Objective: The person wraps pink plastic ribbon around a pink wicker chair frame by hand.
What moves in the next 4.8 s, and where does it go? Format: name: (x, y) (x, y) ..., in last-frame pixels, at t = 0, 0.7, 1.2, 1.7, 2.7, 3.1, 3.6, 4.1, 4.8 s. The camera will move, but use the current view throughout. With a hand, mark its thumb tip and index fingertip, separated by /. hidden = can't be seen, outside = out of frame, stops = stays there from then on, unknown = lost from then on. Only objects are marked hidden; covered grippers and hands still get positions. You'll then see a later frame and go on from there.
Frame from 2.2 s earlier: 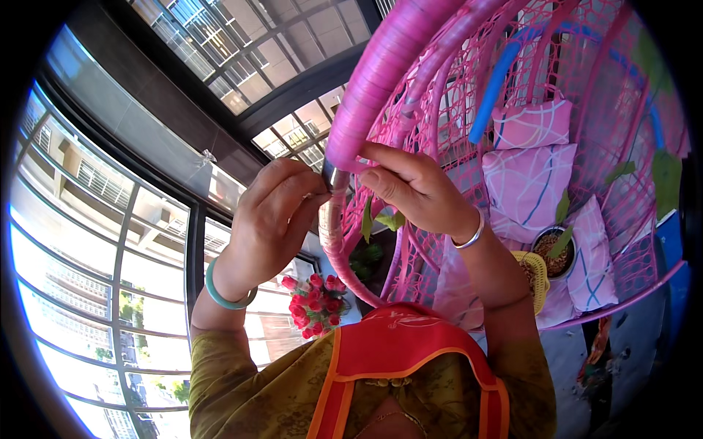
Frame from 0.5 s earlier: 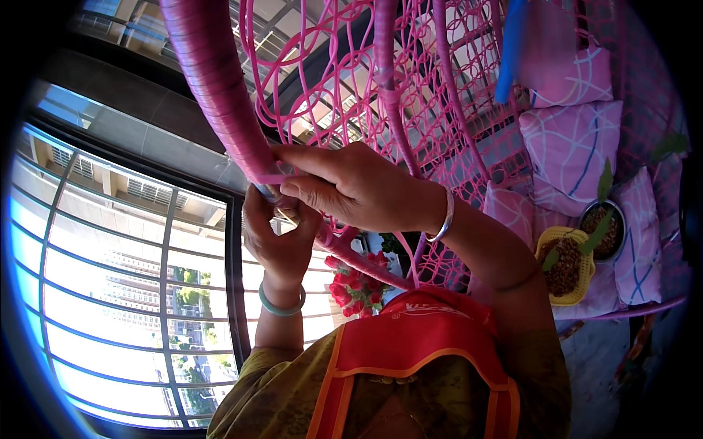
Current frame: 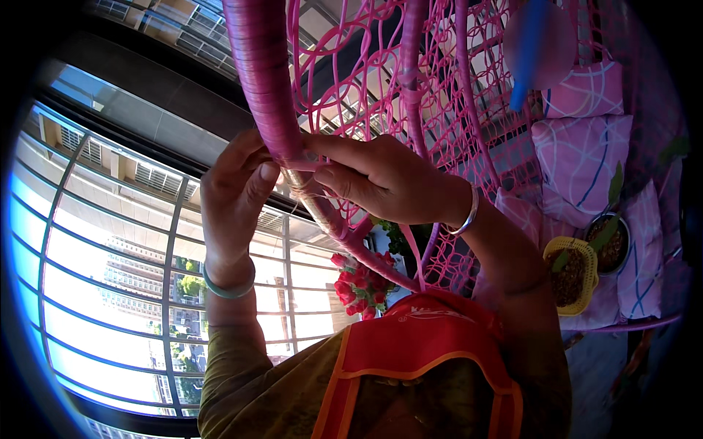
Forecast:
pink plastic ribbon: (302, 166) (353, 198) (352, 164) (350, 159) (353, 167) (348, 161) (344, 153) (349, 159) (331, 161)
strip of clear tape with pink scraps: (306, 190) (306, 190) (313, 197) (313, 193) (329, 207) (342, 199) (340, 207) (327, 193) (301, 191)
pink wicker hanging chair: (483, 159) (483, 159) (474, 161) (473, 155) (480, 149) (480, 148) (474, 148) (472, 149) (443, 144)
left hand: (274, 167)/(273, 126) (288, 175)/(290, 132) (288, 175)/(291, 130) (290, 171)/(293, 123) (288, 174)/(290, 125) (277, 187)/(280, 153) (278, 187)/(277, 150) (279, 192)/(278, 156) (307, 171)/(312, 130)
right hand: (321, 181)/(301, 159) (333, 273)/(332, 254) (323, 208)/(334, 191) (330, 199)/(328, 187) (340, 216)/(328, 203) (318, 190)/(311, 161) (320, 190)/(312, 166) (327, 202)/(317, 188) (316, 220)/(322, 224)

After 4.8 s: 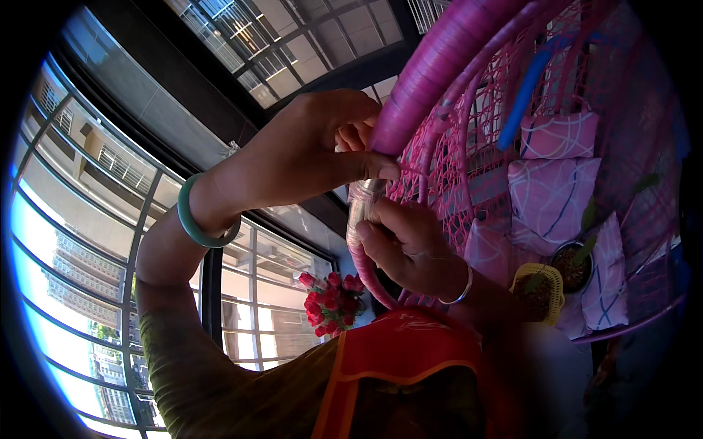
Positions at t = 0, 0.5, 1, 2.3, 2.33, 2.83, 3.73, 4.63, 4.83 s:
pink plastic ribbon: (411, 170) (428, 185) (423, 189) (416, 178) (416, 179) (421, 194) (416, 196) (425, 186) (418, 181)
strip of clear tape with pink scraps: (367, 195) (364, 192) (346, 196) (382, 192) (383, 192) (415, 187) (335, 189) (410, 215) (399, 214)
pink wicker hanging chair: (516, 170) (515, 180) (505, 167) (484, 159) (484, 160) (480, 173) (483, 189) (486, 181) (499, 179)
left hand: (389, 175)/(389, 138) (405, 172)/(395, 135) (407, 167)/(388, 137) (396, 176)/(378, 152) (397, 175)/(378, 152) (404, 175)/(384, 142) (410, 178)/(388, 141) (407, 172)/(383, 140) (403, 170)/(388, 142)
right hand: (364, 229)/(368, 233) (311, 227)/(317, 172) (364, 306)/(350, 289) (373, 155)/(364, 170) (377, 159)/(368, 168) (428, 188)/(430, 164) (305, 225)/(285, 222) (409, 210)/(404, 202) (393, 197)/(391, 193)

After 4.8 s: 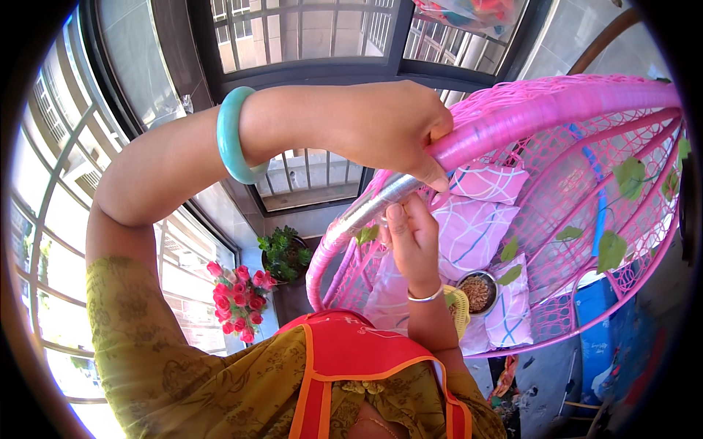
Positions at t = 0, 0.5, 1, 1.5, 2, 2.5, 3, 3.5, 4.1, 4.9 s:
strip of clear tape with pink scraps: (387, 223) (377, 229) (405, 213) (422, 216) (424, 249) (458, 307) (395, 332) (427, 408) (422, 398) (444, 409)
pink wicker hanging chair: (511, 214) (514, 215) (499, 230) (476, 227) (471, 221) (508, 247) (509, 251) (508, 236) (516, 232) (508, 239)
left hand: (433, 188)/(418, 159) (434, 189)/(420, 163) (447, 193)/(423, 155) (458, 203)/(439, 160) (453, 193)/(426, 153) (433, 181)/(430, 164) (432, 185)/(436, 160) (433, 182)/(433, 159) (433, 188)/(431, 165) (434, 187)/(442, 160)
right hand: (389, 206)/(382, 202) (386, 212)/(381, 206) (394, 219)/(399, 200) (403, 219)/(405, 212) (394, 271)/(400, 263) (479, 319)/(482, 317) outside outside outside outside

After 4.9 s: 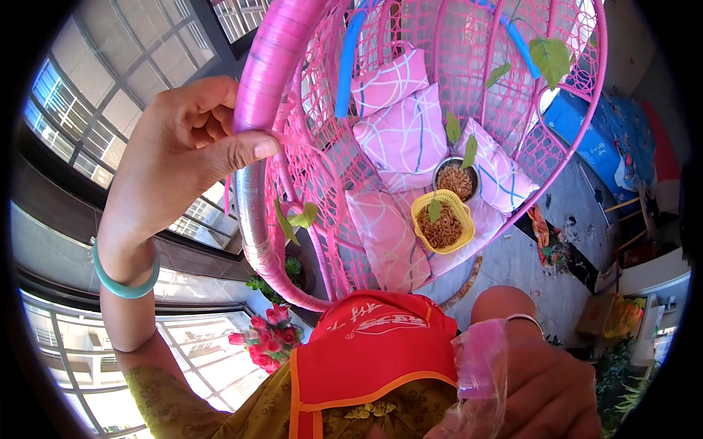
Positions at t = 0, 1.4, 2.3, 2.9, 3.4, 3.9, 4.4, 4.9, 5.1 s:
pink plastic ribbon: (302, 146) (284, 150) (271, 146) (276, 147) (261, 147) (291, 155) (331, 165) (316, 149) (328, 152)
strip of clear tape with pink scraps: (479, 373) (424, 356) hidden hidden hidden hidden hidden hidden hidden
pink wicker hanging chair: (417, 132) (434, 137) (435, 146) (442, 149) (443, 135) (433, 130) (401, 120) (407, 96) (399, 84)
left hand: (277, 151)/(272, 113) (264, 152)/(255, 115) (257, 144)/(246, 104) (261, 149)/(249, 106) (237, 148)/(232, 98) (245, 162)/(241, 118) (299, 145)/(263, 131) (298, 150)/(258, 134) (299, 161)/(263, 133)
right hand: outside (585, 296)/(580, 268) (531, 435)/(498, 428) (535, 422)/(532, 406) unknown

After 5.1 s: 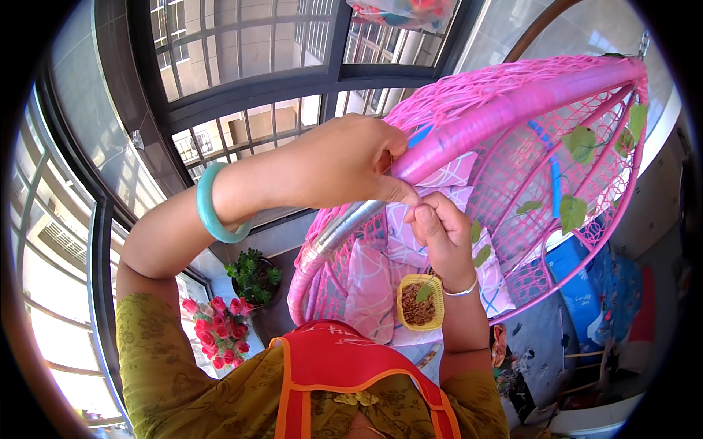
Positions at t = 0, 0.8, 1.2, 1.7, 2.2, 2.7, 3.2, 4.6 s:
pink plastic ribbon: (417, 206) (394, 206) (372, 198) (366, 191) (350, 181) (355, 179) (383, 180) (384, 155)
pink wicker hanging chair: (483, 192) (493, 174) (464, 185) (465, 199) (459, 206) (464, 206) (492, 199) (483, 223)
left hand: (403, 202)/(386, 169) (365, 176)/(374, 179) (340, 169)/(353, 188) (322, 171)/(337, 179) (328, 161)/(341, 178) (364, 160)/(367, 176) (372, 152)/(383, 162) (378, 216)/(387, 211)
right hand: (419, 207)/(409, 219) (406, 215)/(399, 218) (394, 210)/(387, 209) (391, 200)/(379, 201) (360, 179)/(350, 180) (359, 164)/(351, 161) (381, 173)/(374, 169) (393, 149)/(393, 152)

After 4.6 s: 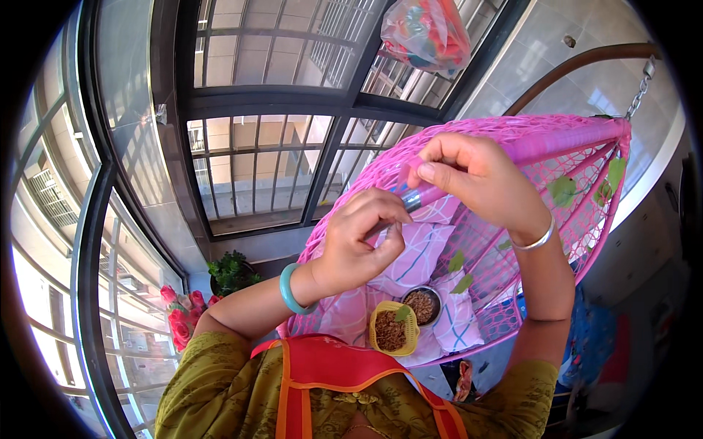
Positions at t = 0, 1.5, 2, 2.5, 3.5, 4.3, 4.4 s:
pink plastic ribbon: (411, 176) (412, 235) (422, 251) (414, 260) (416, 225) stops
pink wicker hanging chair: (478, 236) (486, 205) (460, 230) (456, 245) (485, 247) (486, 215) (485, 214)
left hand: (394, 225)/(404, 221) (387, 240)/(415, 197) (392, 220)/(413, 191) (395, 213)/(416, 180) (397, 224)/(404, 186) (391, 225)/(393, 178) (390, 224)/(391, 176)
right hand: (422, 172)/(419, 175) (393, 270)/(414, 250) (404, 347)/(417, 329) (407, 420)/(408, 404) (417, 231)/(404, 241) (428, 240)/(421, 238) (428, 241)/(421, 239)

